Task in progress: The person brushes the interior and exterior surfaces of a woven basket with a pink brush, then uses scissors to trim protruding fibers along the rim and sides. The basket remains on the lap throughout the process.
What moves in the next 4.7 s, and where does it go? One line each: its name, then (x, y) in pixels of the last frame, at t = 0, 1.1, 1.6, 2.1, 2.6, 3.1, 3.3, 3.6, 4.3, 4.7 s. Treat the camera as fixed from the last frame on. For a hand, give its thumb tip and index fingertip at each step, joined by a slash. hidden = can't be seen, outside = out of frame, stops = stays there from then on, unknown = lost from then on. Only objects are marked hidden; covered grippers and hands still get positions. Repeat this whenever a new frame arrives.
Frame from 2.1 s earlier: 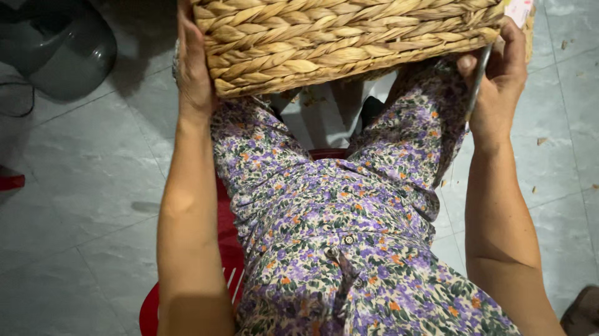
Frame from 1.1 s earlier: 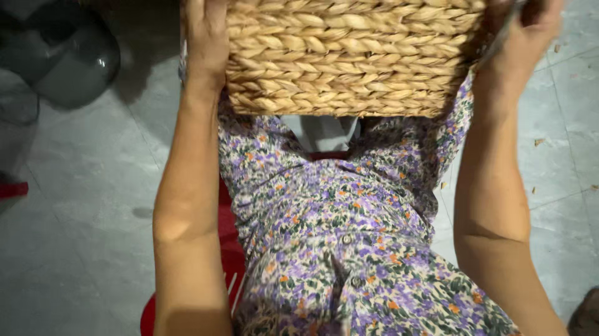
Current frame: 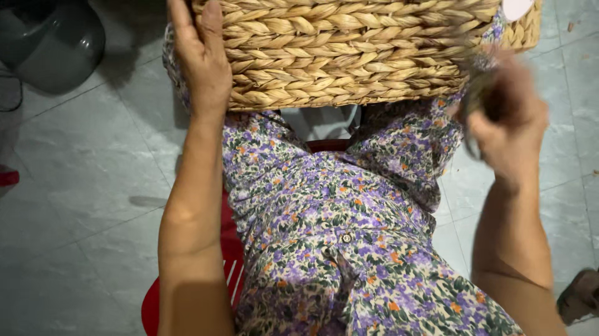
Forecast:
woven water hyacinth basket: (346, 49) (349, 46) (351, 43) (355, 43) (352, 38) (350, 40) (349, 40) (349, 40) (348, 32) (346, 28)
metal scissors: (475, 89) (427, 87) (431, 86) (431, 81) (424, 77) (420, 77) (427, 77) (425, 74) (412, 56) (405, 54)
left hand: (214, 8)/outside (218, 18)/outside (219, 18)/outside (223, 16)/outside (273, 25)/(265, 10) (346, 35)/(342, 31) (344, 29)/(341, 28) (343, 27)/(339, 23) (337, 24)/(335, 14) (339, 20)/(334, 10)
right hand: (461, 99)/(488, 59) (440, 116)/(427, 69) (445, 117)/(435, 70) (441, 119)/(434, 65) (433, 114)/(426, 62) (430, 116)/(423, 67) (442, 118)/(436, 67) (437, 111)/(430, 62) (425, 94)/(410, 41) (418, 88)/(402, 39)

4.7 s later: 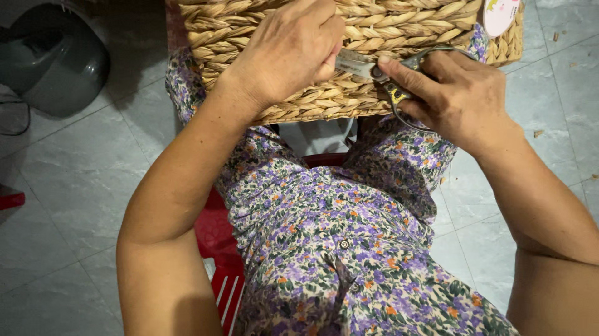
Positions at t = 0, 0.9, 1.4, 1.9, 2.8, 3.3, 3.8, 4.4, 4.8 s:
woven water hyacinth basket: (332, 56) (342, 53) (351, 59) (349, 58) (352, 51) (353, 48) (354, 48) (348, 65) (336, 80)
metal scissors: (388, 77) (456, 64) (474, 57) (368, 113) (297, 65) (288, 59) (281, 62) (379, 72) (469, 89)
left hand: (326, 49)/(321, 41) (355, 127)/(356, 73) (292, 104)/(299, 94) (229, 83)/(217, 73) (220, 60)/(210, 63) (209, 56)/(204, 59) (212, 61)/(202, 57) (172, 55)/(164, 61) (214, 58)/(201, 55)
right hand: (403, 106)/(384, 65) (441, 99)/(465, 58) (451, 92)/(480, 50) (383, 142)/(370, 101) (328, 90)/(287, 57) (316, 86)/(274, 48) (309, 87)/(266, 51) (397, 103)/(388, 64) (454, 87)/(485, 57)

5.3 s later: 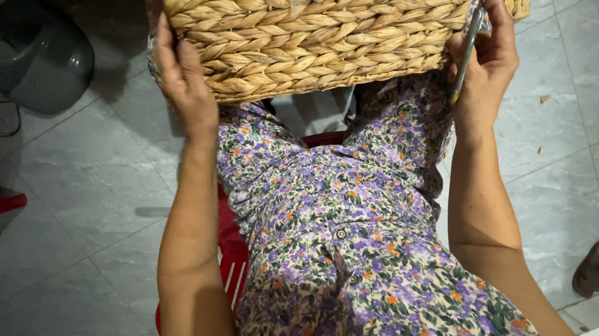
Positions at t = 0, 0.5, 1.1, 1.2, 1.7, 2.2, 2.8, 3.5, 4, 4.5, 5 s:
woven water hyacinth basket: (323, 45) (320, 26) (320, 35) (324, 42) (321, 42) (315, 45) (302, 44) (295, 38) (292, 38) (308, 39) (309, 40)
metal scissors: (470, 42) (479, 16) outside (509, 3) (520, 9) (461, 71) (455, 71) (444, 55) (436, 50) (451, 51) (416, 92)
left hand: (188, 48)/(173, 22) (187, 28)/outside (175, 34)/outside (183, 46)/(161, 13) (186, 60)/(162, 31) (265, 54)/(262, 39) (382, 31)/(381, 24) (373, 12)/(377, 6) outside (289, 6)/outside (327, 74)/(319, 71)
right hand: (455, 37)/(482, 4) (469, 10)/outside outside outside outside (454, 102)/(475, 59) (448, 103)/(465, 62) (440, 85)/(453, 45) (434, 82)/(443, 37) (448, 82)/(465, 43) (428, 118)/(420, 82)

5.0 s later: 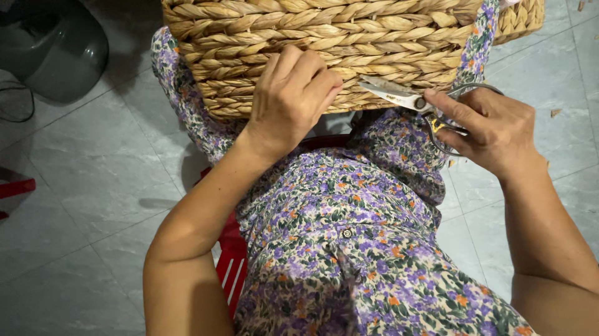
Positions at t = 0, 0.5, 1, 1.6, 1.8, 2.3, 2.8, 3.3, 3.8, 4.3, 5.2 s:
woven water hyacinth basket: (323, 51) (323, 49) (326, 46) (334, 33) (333, 33) (337, 30) (335, 29) (331, 34) (327, 37) (315, 42) (355, 30)
metal scissors: (427, 105) (417, 99) (418, 95) (412, 90) (412, 89) (411, 85) (411, 83) (469, 52) (478, 42) (463, 45) (522, 7)
left hand: (339, 85)/(331, 82) (329, 79)/(330, 76) (331, 72)/(332, 71) (338, 66)/(341, 55) (336, 66)/(337, 58) (343, 65)/(345, 58) (351, 63)/(350, 58) (235, 8)/outside (326, 45)/outside (371, 133)/(351, 134) (258, 38)/(279, 31)
right hand: (438, 132)/(432, 96) (425, 119)/(415, 86) (428, 117)/(418, 83) (424, 110)/(412, 79) (422, 111)/(409, 79) (425, 105)/(409, 74) (424, 103)/(409, 72) (469, 85)/(482, 43) (456, 67)/(482, 35) (444, 59)/(474, 25) (497, 36)/outside

